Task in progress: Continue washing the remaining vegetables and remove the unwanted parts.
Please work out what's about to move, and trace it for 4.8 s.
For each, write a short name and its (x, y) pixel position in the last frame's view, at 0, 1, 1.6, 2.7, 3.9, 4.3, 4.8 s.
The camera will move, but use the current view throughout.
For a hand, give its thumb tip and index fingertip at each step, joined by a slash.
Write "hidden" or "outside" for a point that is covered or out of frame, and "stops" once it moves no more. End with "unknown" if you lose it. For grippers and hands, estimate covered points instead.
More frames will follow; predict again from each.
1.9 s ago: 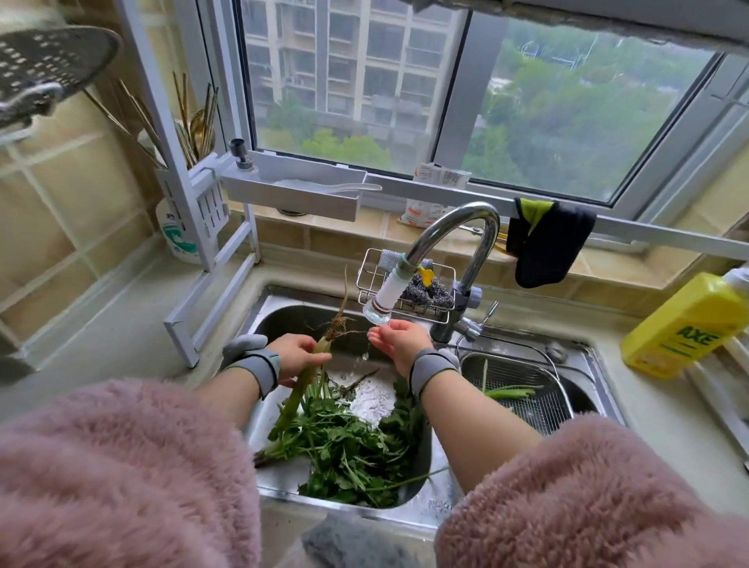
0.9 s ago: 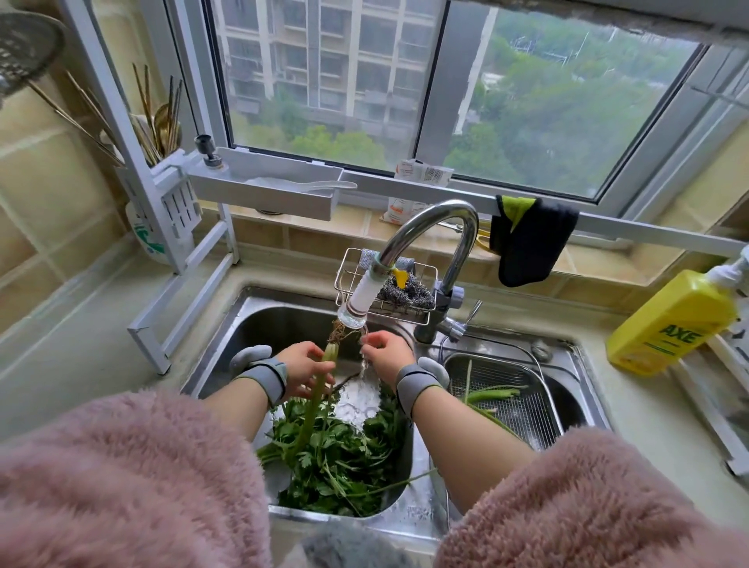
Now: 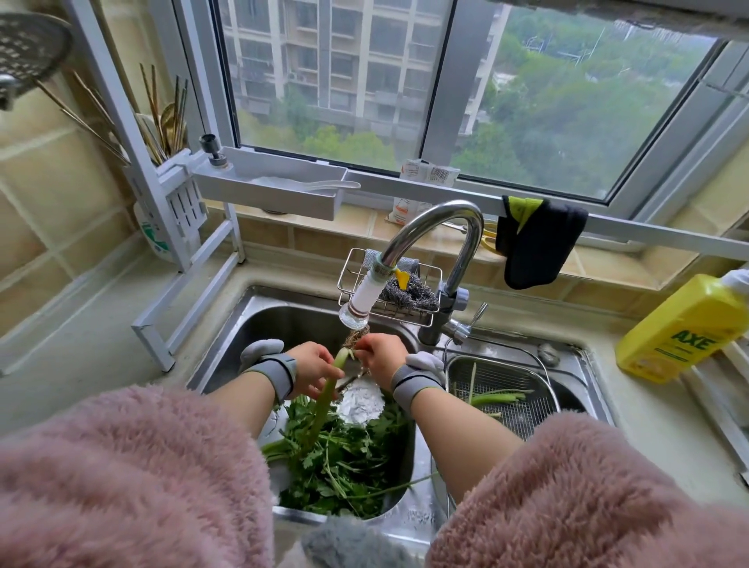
celery plant with root: (324, 398) (309, 391) (324, 374) (282, 334) (284, 355) (310, 374) (306, 389)
leafy celery stalks: hidden (387, 397) (381, 379) (332, 300) (331, 345) (372, 373) (392, 398)
left hand: (341, 374)/(336, 370) (318, 355)/(319, 352) (347, 330)/(345, 331) (285, 272)/(281, 275) (312, 309)/(310, 313) (343, 343)/(343, 340) (324, 362)/(329, 355)
right hand: (361, 348)/(357, 353) (362, 320)/(359, 341) (356, 342)/(359, 332) (359, 351)/(355, 339) (372, 361)/(369, 340) (355, 349)/(349, 343) (356, 327)/(354, 341)

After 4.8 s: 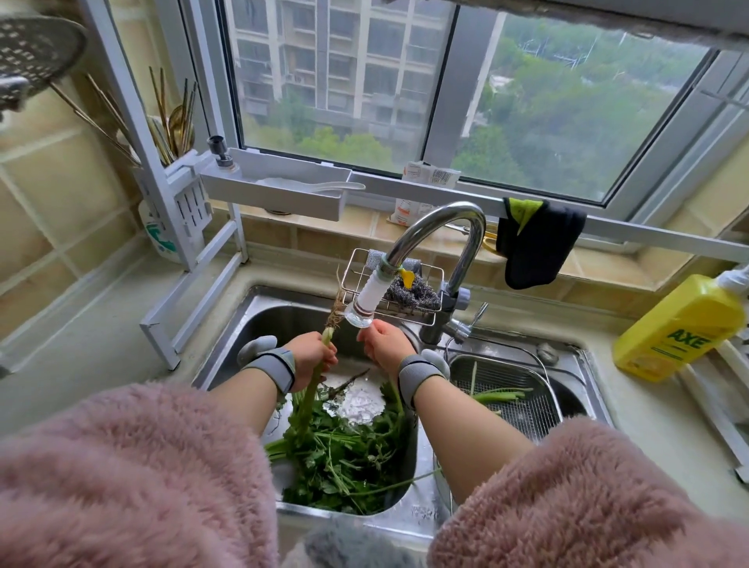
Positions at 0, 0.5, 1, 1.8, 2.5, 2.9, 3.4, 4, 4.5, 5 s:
celery plant with root: (311, 386) (315, 383) (338, 388) (308, 378) (291, 373) (301, 377) (303, 378) (307, 376) (330, 366) (319, 346)
leafy celery stalks: (396, 396) (396, 396) (387, 396) (371, 389) (389, 386) (388, 384) (382, 382) (378, 382) (375, 388) (384, 354)
left hand: (328, 361)/(334, 353) (343, 353)/(340, 345) (343, 352)/(344, 351) (337, 347)/(334, 353) (313, 339)/(320, 347) (320, 343)/(328, 350) (321, 345)/(328, 350) (335, 342)/(334, 345) (359, 332)/(355, 330) (338, 295)/(333, 299)
right hand: (361, 326)/(359, 340) (359, 333)/(356, 342) (339, 342)/(344, 345) (354, 342)/(357, 352) (374, 332)/(364, 348) (368, 321)/(363, 343) (368, 325)/(360, 334) (362, 334)/(359, 347) (355, 349)/(352, 361) (367, 332)/(367, 347)

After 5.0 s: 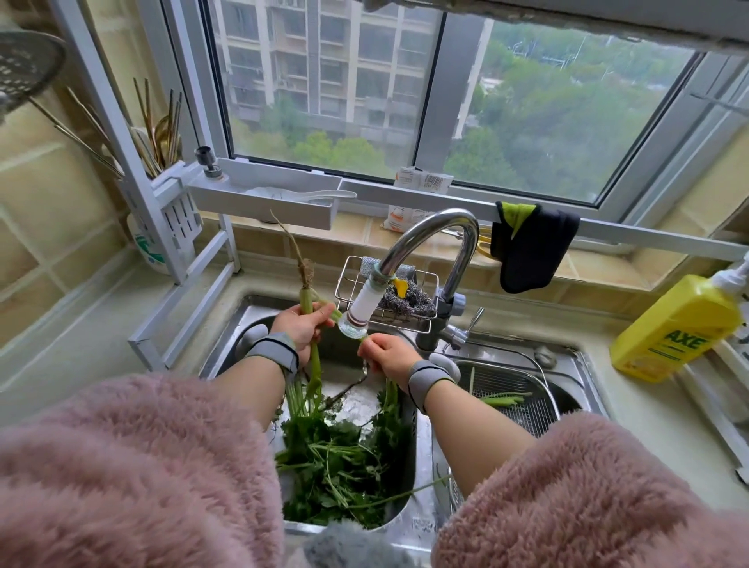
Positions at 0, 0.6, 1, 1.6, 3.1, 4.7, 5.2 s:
celery plant with root: (314, 357) (289, 340) (279, 338) (272, 331) (298, 360) (303, 374) (309, 385)
leafy celery stalks: (380, 363) (351, 340) (342, 336) (340, 317) (329, 341) (398, 354) (486, 421)
left hand: (332, 304)/(327, 309) (298, 277)/(297, 290) (284, 271)/(286, 280) (270, 266)/(273, 275) (319, 314)/(322, 320) (321, 345)/(333, 345) (327, 355)/(339, 357)
right hand: (362, 341)/(362, 357) (364, 359)/(362, 372) (360, 367)/(356, 376) (376, 343)/(369, 345) (345, 334)/(326, 335) (419, 340)/(420, 343) (473, 386)/(476, 383)

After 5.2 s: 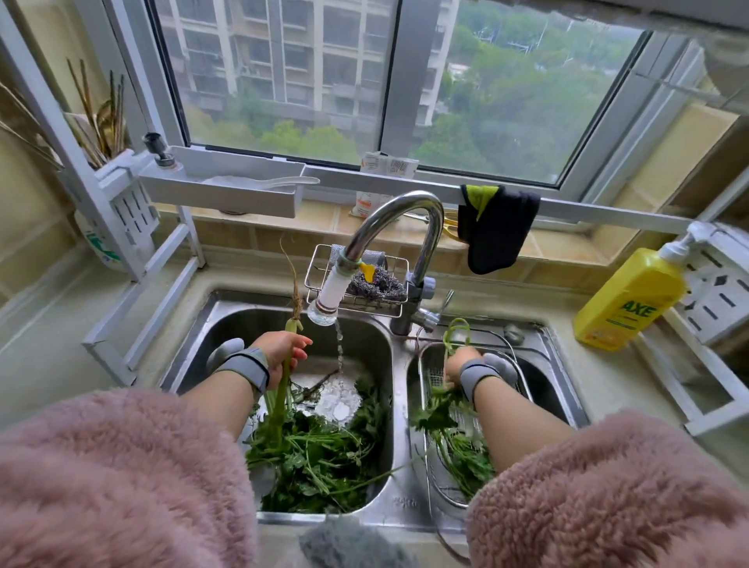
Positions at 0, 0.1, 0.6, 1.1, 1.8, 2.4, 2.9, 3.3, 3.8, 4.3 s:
celery plant with root: (283, 377) (285, 378) (288, 385) (291, 386) (310, 384) (321, 378) (344, 385) (353, 389) (358, 384) (357, 373)
leafy celery stalks: (445, 392) (449, 399) (464, 402) (459, 382) stops
left hand: (300, 345)/(312, 346) (303, 347)/(313, 349) (307, 351)/(317, 352) (312, 354)/(321, 355) (330, 357)/(329, 354) (337, 365)/(323, 362) (329, 363)/(326, 364) (328, 373)/(327, 376) (330, 370)/(331, 375) (328, 351)/(337, 350)
right hand: (446, 366)/(449, 363) (452, 383)/(457, 381) (477, 408)/(483, 408) (459, 379)/(483, 368) (329, 333)/(326, 340) (334, 333)/(333, 337) (340, 349)/(344, 357) (350, 364)/(361, 363) (352, 359)/(356, 356) (356, 351)/(362, 353)

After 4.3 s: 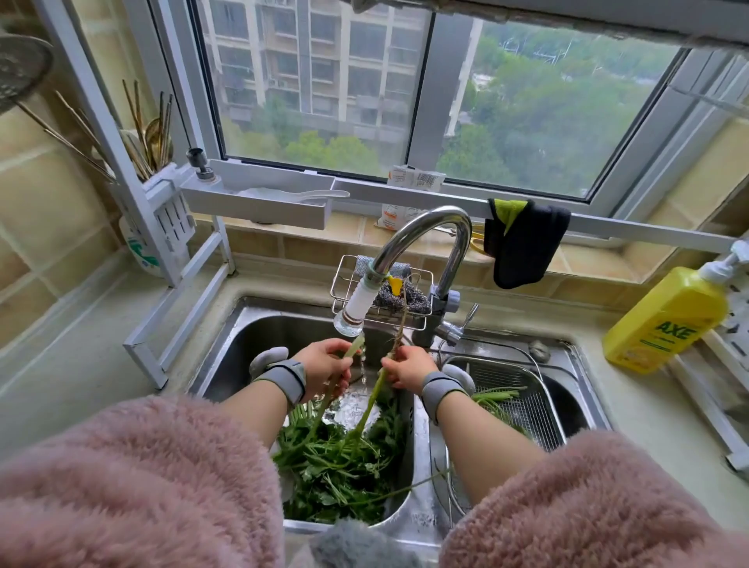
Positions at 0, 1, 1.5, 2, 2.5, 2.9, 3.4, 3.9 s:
celery plant with root: (378, 384) (379, 372) (380, 351) (393, 343) (404, 350) (393, 368) (381, 366) (376, 364)
long celery stalk: (334, 381) (343, 365) (355, 358) (336, 349) (320, 317) (324, 324) (326, 323) (322, 342)
left hand: (351, 361)/(360, 361) (363, 333)/(372, 347) (362, 361)/(363, 372) (318, 376)/(312, 388) (318, 330)/(326, 335) (328, 312)/(335, 313) (354, 363)/(339, 316) (322, 350)/(324, 355)
right hand: (378, 361)/(384, 365) (381, 344)/(381, 348) (383, 319)/(388, 325) (417, 301)/(414, 307) (406, 315)/(407, 327) (383, 336)/(388, 347) (371, 335)/(377, 343) (370, 342)/(378, 342)

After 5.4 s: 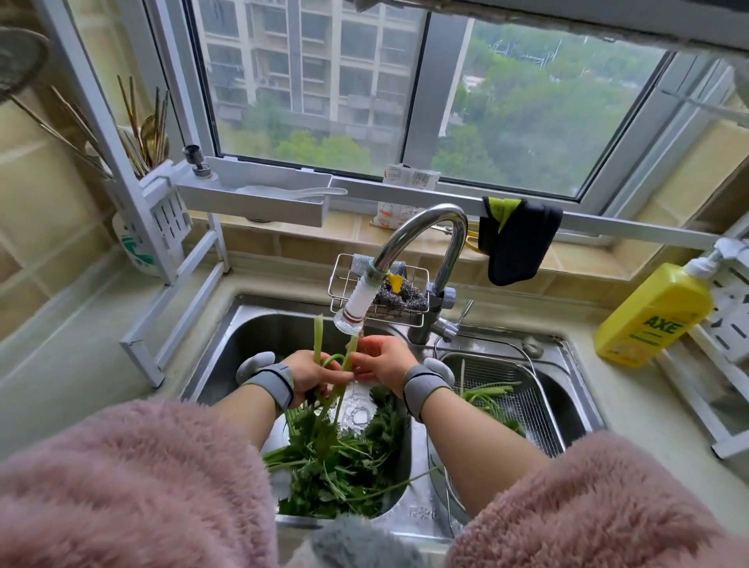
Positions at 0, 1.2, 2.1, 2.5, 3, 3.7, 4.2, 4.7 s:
celery plant with root: (328, 398) (304, 375) (305, 378) (311, 382) (324, 385) (326, 380) (331, 384) (323, 376)
long celery stalk: (317, 357) (290, 360) (292, 355) (307, 356) (322, 355) (312, 357) (317, 358) (310, 358)
thin celery stalk: (345, 372) (374, 375) (351, 373) (341, 377) (336, 370) (321, 356) (322, 358) (315, 358)
left hand: (351, 382)/(340, 378) (316, 371)/(312, 381) (317, 361)/(316, 372) (344, 365)/(328, 371) (342, 368)/(348, 379) (341, 370)/(336, 377) (339, 364)/(333, 379) (325, 368)/(323, 380)
right hand: (348, 358)/(346, 350) (354, 344)/(347, 349) (342, 331)/(340, 332) (347, 335)/(350, 338) (355, 334)/(354, 339) (336, 349)/(334, 348) (342, 349)/(346, 364) (353, 353)/(358, 341)

